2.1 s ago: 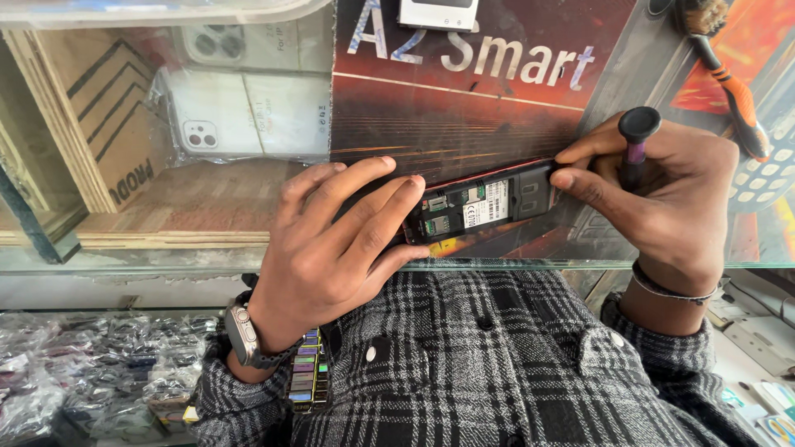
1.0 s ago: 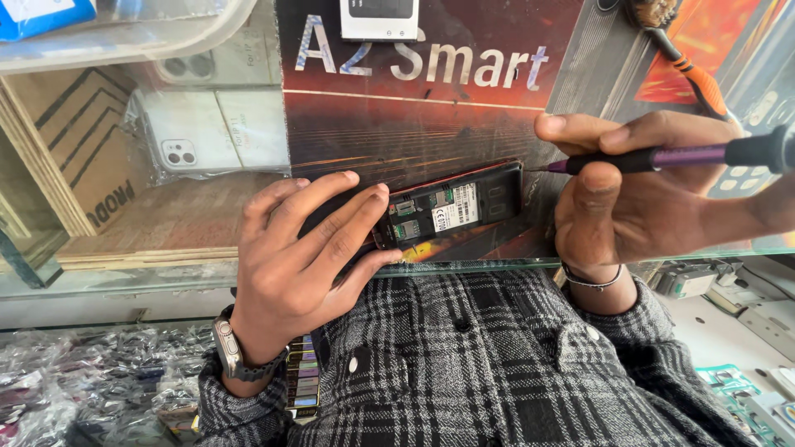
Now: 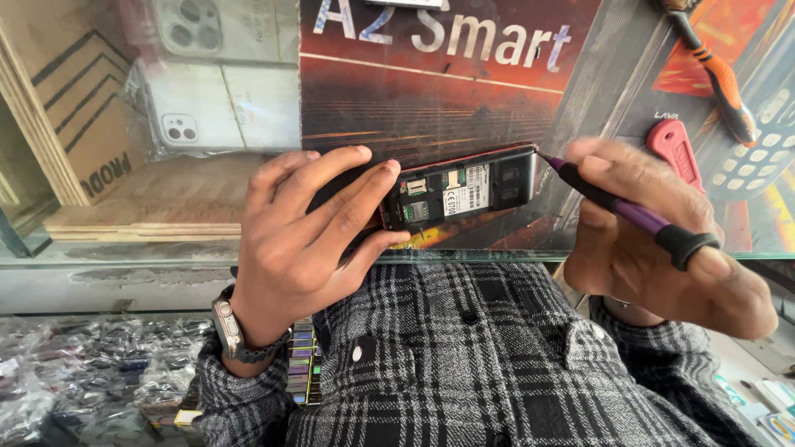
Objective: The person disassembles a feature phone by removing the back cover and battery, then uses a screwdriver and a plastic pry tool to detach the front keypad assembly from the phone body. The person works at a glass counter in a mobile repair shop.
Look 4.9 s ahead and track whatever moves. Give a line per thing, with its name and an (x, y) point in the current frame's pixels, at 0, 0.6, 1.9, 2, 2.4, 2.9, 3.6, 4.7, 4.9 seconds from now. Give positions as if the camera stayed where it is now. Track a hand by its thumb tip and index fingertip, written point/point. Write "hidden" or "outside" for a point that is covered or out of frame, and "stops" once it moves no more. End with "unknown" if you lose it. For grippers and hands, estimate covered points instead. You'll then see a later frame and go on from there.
black and red feature phone body: (462, 189) (465, 191) (465, 195) (463, 193) (463, 190) (461, 189) (462, 190) (415, 208) (413, 203)
purple and black screwdriver: (627, 209) (659, 197) (635, 194) (624, 200) (641, 185) (639, 198) (615, 213) hidden hidden
Micromax phone battery: (407, 4) (407, 4) (407, 4) (407, 4) (407, 4) (407, 4) (407, 4) (407, 4) (443, 71)
left hand: (405, 233)/(392, 168) (414, 237)/(401, 160) (410, 242)/(389, 150) (409, 242)/(388, 151) (408, 241)/(386, 153) (404, 243)/(382, 162) (402, 242)/(386, 165) (402, 282)/(379, 258) (394, 281)/(375, 257)
right hand: (570, 185)/(710, 252) (587, 184)/(753, 225) (566, 166)/(712, 208) (566, 169)/(713, 217) (579, 156)/(746, 185) (629, 211)/(690, 98) (559, 221)/(671, 263) (445, 56)/outside unknown

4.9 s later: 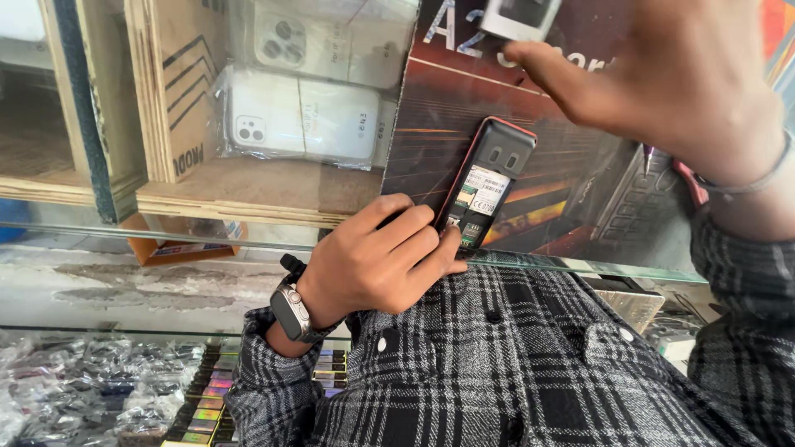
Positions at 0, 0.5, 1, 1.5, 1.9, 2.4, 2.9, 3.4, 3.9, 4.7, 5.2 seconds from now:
black and red feature phone body: (484, 184) (474, 159) (519, 126) (539, 111) (546, 98) (540, 93) (514, 104) (476, 161) (479, 144) (450, 124) (412, 163)
Micromax phone battery: (532, 58) (593, 185) (552, 167) (549, 151) (537, 136) (529, 130) (499, 138) (482, 195) (487, 171) (454, 149) (415, 188)
black back cover with red camera ring: hidden hidden hidden hidden hidden hidden hidden hidden hidden (577, 169) (564, 225)
left hand: (459, 258)/(446, 232) (474, 247)/(447, 223) (499, 214)/(487, 159) (502, 202)/(488, 134) (495, 196)/(492, 135) (494, 189)/(497, 128) (514, 192)/(479, 107) (491, 211)/(421, 114) (478, 190)/(496, 133) (465, 178)/(446, 103) (451, 184)/(375, 124)

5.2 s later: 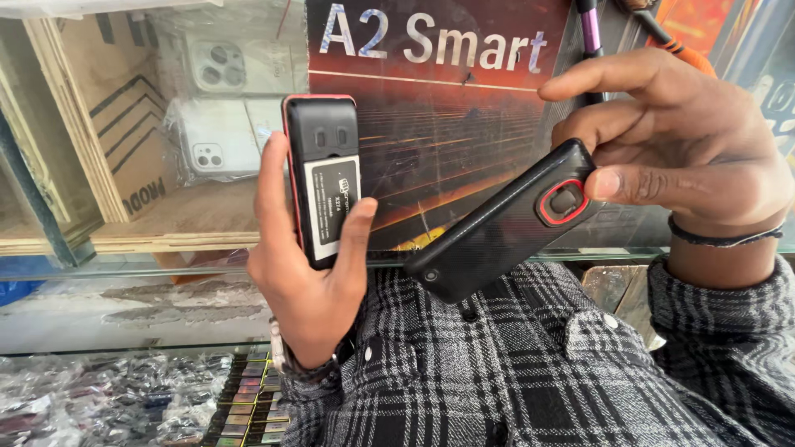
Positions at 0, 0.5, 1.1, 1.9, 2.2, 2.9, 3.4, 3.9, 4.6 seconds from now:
black and red feature phone body: (325, 180) (386, 153) stops
Micromax phone battery: (334, 205) (381, 176) stops
black back cover with red camera ring: (503, 223) (474, 260) (447, 241) (470, 224) (478, 218) (467, 209) (474, 227) (474, 228) (499, 196)
red plastic-handled blade tool: (679, 148) (679, 148) (656, 123) (646, 255) (609, 263) (582, 263) (588, 268) (585, 264) (664, 222)
left hand: (373, 195)/(276, 147) (399, 223)/(356, 155) (420, 229)/(473, 185) (440, 228)/(484, 180) (444, 223)/(485, 169) (459, 259)/(466, 159) (460, 272)/(469, 171) (454, 266)/(470, 176) (508, 236)/(482, 136)
right hand: (599, 180)/(560, 90) (548, 235)/(495, 173) (638, 135)/(684, 85) (686, 284)/(679, 261) (604, 312)/(608, 295) (623, 310)/(597, 286) (629, 312)/(625, 296) (615, 299)/(604, 287) (703, 256)/(698, 239)

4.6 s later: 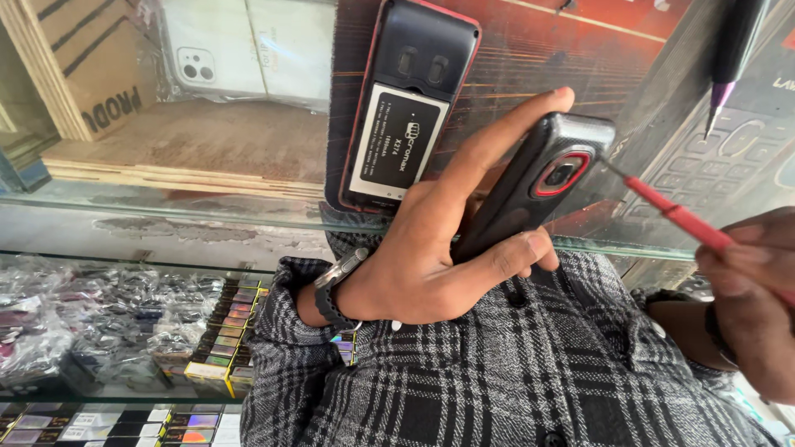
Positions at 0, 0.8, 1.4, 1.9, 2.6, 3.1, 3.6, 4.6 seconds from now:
black back cover with red camera ring: (537, 189) (540, 176) (550, 169) (549, 165) (546, 159) (550, 158) stops
red plastic-handled blade tool: (702, 230) (709, 221) (691, 210) (685, 184) (677, 171) (675, 160) (716, 158) (677, 176)
left hand: (536, 236)/(532, 109) (539, 228)/(535, 98) (535, 225)/(532, 113) (537, 225)/(529, 112) (526, 225)/(520, 110) stops
right hand: (735, 276)/(737, 258) (729, 254)/(715, 220) (676, 226)/(669, 187) (708, 205)/(684, 168) (706, 180)/(675, 160) (717, 166)/(675, 160) (736, 165)/(690, 163) (720, 200)/(691, 154)

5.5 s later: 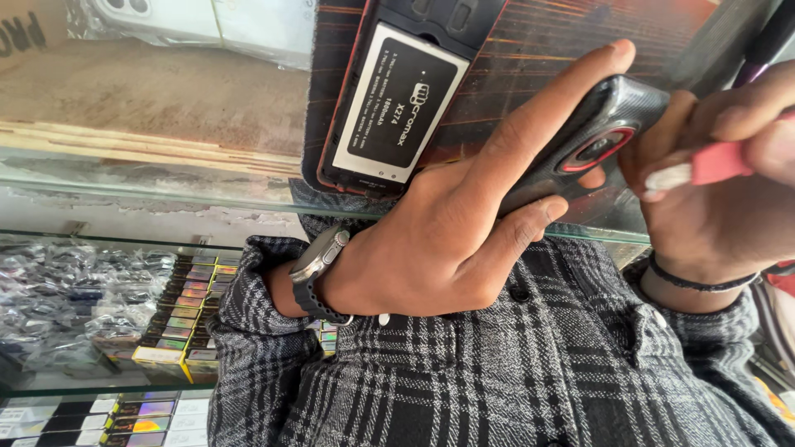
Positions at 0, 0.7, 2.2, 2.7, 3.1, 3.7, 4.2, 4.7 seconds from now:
black back cover with red camera ring: (584, 147) (602, 177) (614, 195) (614, 181) (605, 187) (600, 186) (614, 185) (624, 162)
red plastic-handled blade tool: (727, 161) (741, 332) (755, 203) (717, 191) (714, 180) (713, 183) (742, 184) outside
left hand: (544, 211)/(576, 105) (543, 218)/(595, 157) (588, 262)/(615, 181) (549, 215)/(583, 148) (565, 228)/(556, 175) (575, 217)/(547, 178) (594, 231)/(576, 171) (587, 201)/(609, 122)
right hand: (781, 138)/(731, 154) (613, 198)/(640, 165) (646, 191)/(668, 195) (599, 195)/(627, 152) (586, 200)/(618, 172) (582, 189)/(603, 174) (605, 184)/(627, 172) (732, 195)/(720, 133)

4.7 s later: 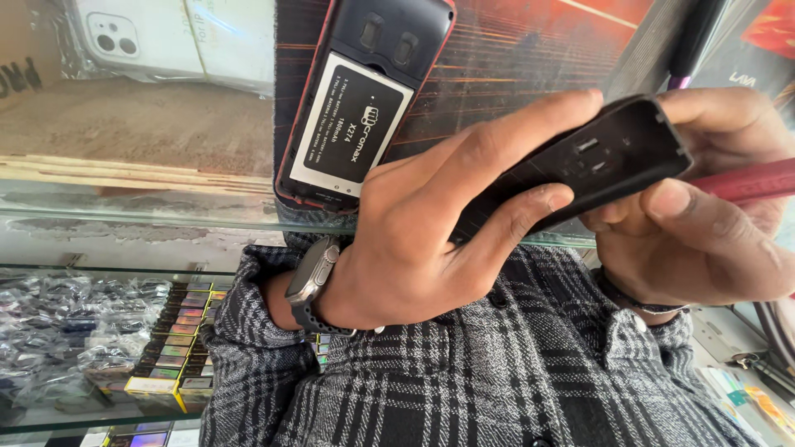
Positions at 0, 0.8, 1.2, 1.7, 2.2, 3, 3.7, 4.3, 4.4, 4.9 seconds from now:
black back cover with red camera ring: (578, 168) (555, 190) (562, 194) (564, 206) (552, 194) (530, 215) (528, 215) (514, 207) (510, 208) (502, 205)
red plastic-handled blade tool: (743, 183) (719, 180) (733, 230) (725, 307) (684, 254) (701, 241) (692, 216) (687, 207) (678, 205) (680, 200)
left hand: (544, 206)/(552, 128) (543, 203)/(527, 99) (604, 259)/(636, 95) (573, 322)/(596, 140) (503, 300)/(560, 129) (488, 217)/(575, 229) (485, 231)/(566, 245) (473, 218)/(565, 244) (479, 217)/(554, 251) (491, 223)/(523, 263)
right hand: (686, 195)/(667, 136) (617, 166)/(617, 180) (624, 204)/(642, 189) (608, 253)/(613, 219) (612, 251)/(632, 206) (686, 266)/(677, 187) (708, 248)/(689, 232) (704, 228)/(689, 203) (689, 219)/(673, 187) (673, 211)/(671, 187)

